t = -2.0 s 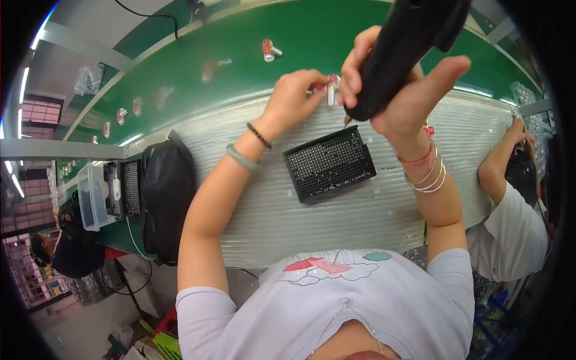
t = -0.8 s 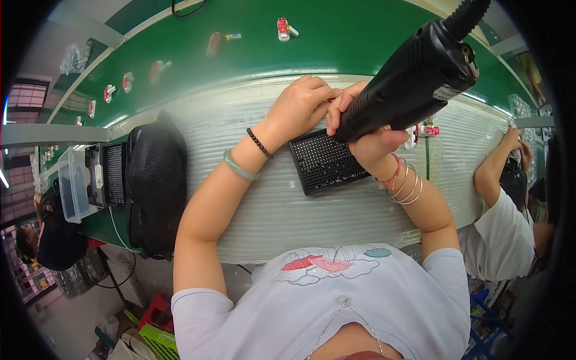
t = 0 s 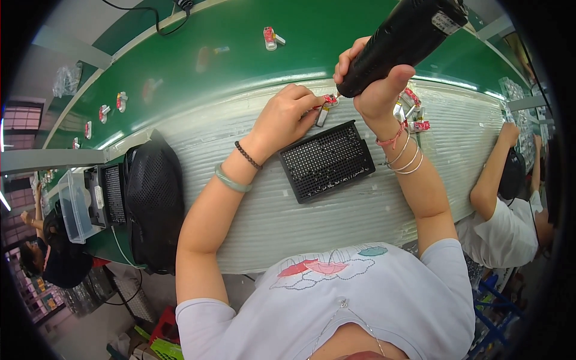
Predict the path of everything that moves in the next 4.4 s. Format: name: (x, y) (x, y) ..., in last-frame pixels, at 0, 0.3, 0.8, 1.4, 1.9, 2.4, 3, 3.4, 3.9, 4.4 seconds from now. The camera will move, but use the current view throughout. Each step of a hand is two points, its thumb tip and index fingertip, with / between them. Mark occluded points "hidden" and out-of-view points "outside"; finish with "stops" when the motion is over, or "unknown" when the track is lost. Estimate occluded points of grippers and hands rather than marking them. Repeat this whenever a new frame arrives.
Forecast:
black electric screwdriver: (400, 43) (385, 43) (400, 48) (421, 92) (417, 86) (431, 56) (367, 34) (344, 30) (466, 34) (474, 41)
red and white circuit assembly with battery: (327, 101) (327, 100) (327, 101) (328, 100) (328, 99) (323, 102) (321, 105) (316, 104) (368, 96) hidden
red and white circuit assembly with battery: (270, 38) (270, 38) (270, 38) (270, 38) (270, 38) (270, 38) (270, 38) (270, 38) (270, 38) (298, 31)
left hand: (315, 111)/(322, 103) (315, 112)/(324, 102) (314, 111)/(322, 102) (316, 110)/(321, 103) (316, 111)/(322, 103) (316, 111)/(320, 94) (317, 112)/(311, 93) (316, 111)/(308, 94) (353, 96)/(352, 87) (297, 41)/(291, 34)
right hand: (416, 78)/(349, 54) (398, 65)/(343, 61) (420, 87)/(348, 51) (440, 145)/(364, 99) (430, 137)/(360, 99) (466, 114)/(360, 54) (377, 72)/(319, 57) (351, 57)/(307, 59) (501, 74)/(417, 18) (516, 96)/(424, 21)

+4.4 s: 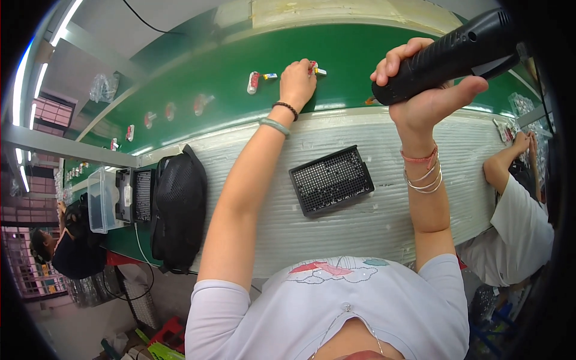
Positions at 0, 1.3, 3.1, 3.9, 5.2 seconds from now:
black electric screwdriver: (445, 59) (403, 108) (383, 74) (360, 72) (410, 106)
red and white circuit assembly with battery: (312, 68) (323, 126) stops
left hand: (316, 76)/(311, 69) (321, 138)/(328, 128) stops
right hand: (491, 100)/(403, 52) (418, 150)/(359, 125) (391, 99)/(346, 87) (377, 89)/(341, 93) (415, 144)/(368, 119)

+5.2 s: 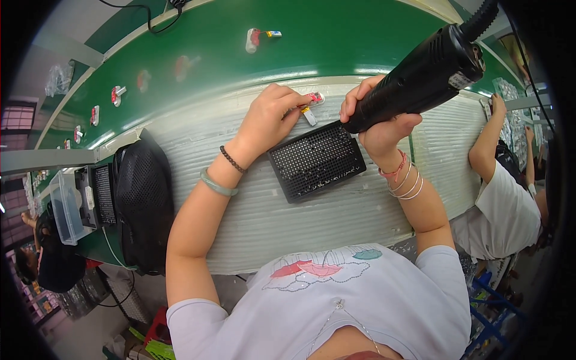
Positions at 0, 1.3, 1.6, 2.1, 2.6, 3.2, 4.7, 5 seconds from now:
black electric screwdriver: (416, 81) (422, 78) (380, 33) (352, 32) (341, 36) (362, 29) (483, 64) (431, 57)
red and white circuit assembly with battery: (311, 100) (312, 103) (312, 107) (307, 105) (306, 107) (312, 106) (418, 120) hidden
red and white circuit assembly with battery: (253, 40) (253, 40) (253, 40) (253, 40) (253, 40) (253, 40) (286, 34) (300, 81)
left hand: (297, 110)/(308, 99) (298, 110)/(309, 100) (302, 113)/(304, 91) (301, 113)/(300, 93) (301, 114)/(299, 97) (302, 115)/(300, 102) (284, 43)/(278, 31) (301, 87)/(301, 75)
right hand: (425, 128)/(359, 91) (446, 123)/(364, 85) (416, 66)/(322, 47) (370, 59)/(306, 55) (349, 63)/(298, 61) (375, 65)/(314, 54) (527, 134)/(470, 39) (492, 105)/(384, 50)

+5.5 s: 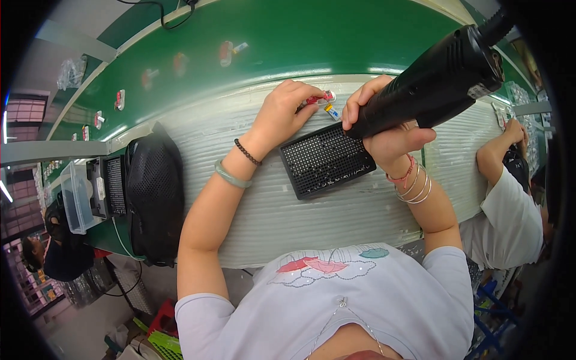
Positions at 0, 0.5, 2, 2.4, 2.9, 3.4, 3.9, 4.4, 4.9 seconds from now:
black electric screwdriver: (425, 85) (416, 80) (384, 36) (372, 36) (431, 80) (416, 82) (411, 81) (380, 26) (352, 27)
right hand: (440, 144)/(358, 97) (431, 138)/(355, 94) (398, 66)/(336, 51) (378, 55)/(332, 60) (453, 140)/(362, 87) (430, 138)/(352, 98) (417, 137)/(348, 99) (404, 58)/(324, 39) (357, 51)/(309, 53)

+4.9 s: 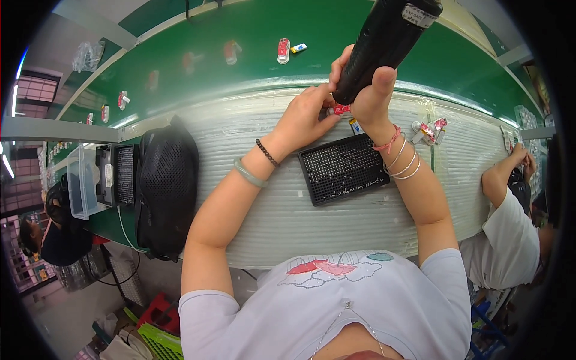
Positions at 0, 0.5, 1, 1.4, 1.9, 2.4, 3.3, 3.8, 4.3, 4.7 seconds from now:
black electric screwdriver: (385, 47) (369, 42) (481, 65) (455, 71) (412, 88) (402, 84) (430, 53) (393, 51) (372, 43) (411, 79)
red and white circuit assembly with battery: (340, 110) (337, 109) (403, 124) hidden hidden hidden hidden hidden hidden hidden
red and white circuit assembly with battery: (284, 50) (284, 50) (284, 50) (302, 55) (334, 108) (331, 105) (341, 106) (344, 104) (341, 106) (331, 105)
left hand: (337, 119)/(334, 94) (335, 118)/(331, 95) (369, 97)/(366, 85) (295, 63)/(292, 55) (325, 111)/(330, 104) stops
right hand: (390, 71)/(340, 65) (368, 64)/(334, 72) (518, 124)/(446, 42) (504, 120)/(392, 57) (425, 150)/(348, 104) (402, 143)/(341, 108) (460, 95)/(374, 55) (412, 75)/(354, 61) (390, 57)/(348, 65) (442, 145)/(346, 103)

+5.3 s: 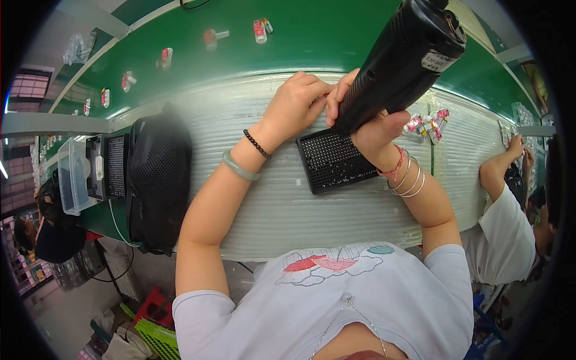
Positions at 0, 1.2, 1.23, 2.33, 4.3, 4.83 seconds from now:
black electric screwdriver: (401, 67) (407, 32) (408, 32) (375, 28) (423, 75) (412, 72)
red and white circuit assembly with battery: (260, 31) (260, 31) (260, 31) (260, 31) (339, 92) (337, 90)
right hand: (412, 125)/(337, 94) (429, 68)/(344, 41) (432, 69)/(344, 40) (389, 53)/(331, 50) (440, 133)/(354, 92) (420, 129)/(343, 97)

